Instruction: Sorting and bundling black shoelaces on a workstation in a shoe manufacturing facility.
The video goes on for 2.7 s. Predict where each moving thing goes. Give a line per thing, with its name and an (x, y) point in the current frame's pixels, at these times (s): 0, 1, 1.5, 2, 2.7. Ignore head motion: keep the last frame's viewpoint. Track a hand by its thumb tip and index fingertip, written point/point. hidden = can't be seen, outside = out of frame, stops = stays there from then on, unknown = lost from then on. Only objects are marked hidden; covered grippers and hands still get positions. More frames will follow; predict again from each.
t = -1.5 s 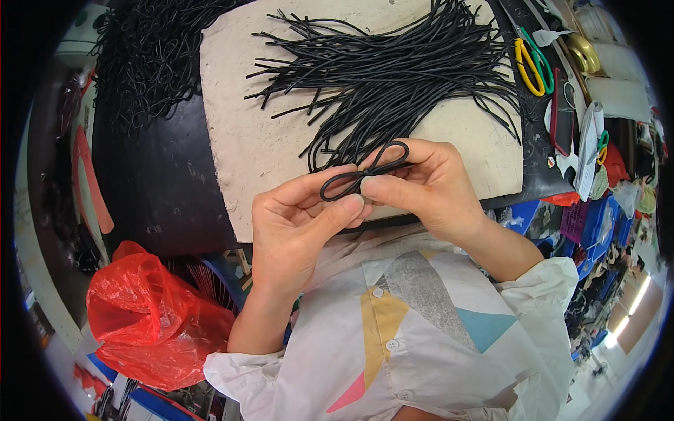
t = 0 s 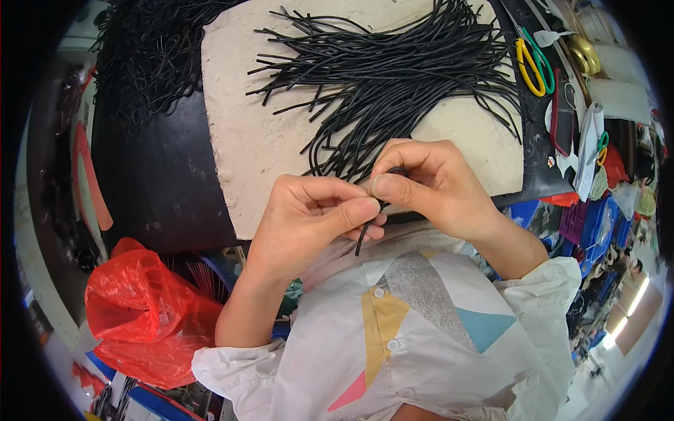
black shoelace: hidden hidden (345, 95) (332, 112) (347, 134)
left hand: (368, 201)/(373, 201) (160, 74)/(158, 49) (301, 101)/(298, 82) (307, 114)/(301, 85) (305, 146)/(304, 124)
right hand: (379, 188)/(372, 187) (395, 78)/(396, 73) (399, 97)/(397, 85) (353, 131)/(344, 110) (384, 166)/(383, 157)

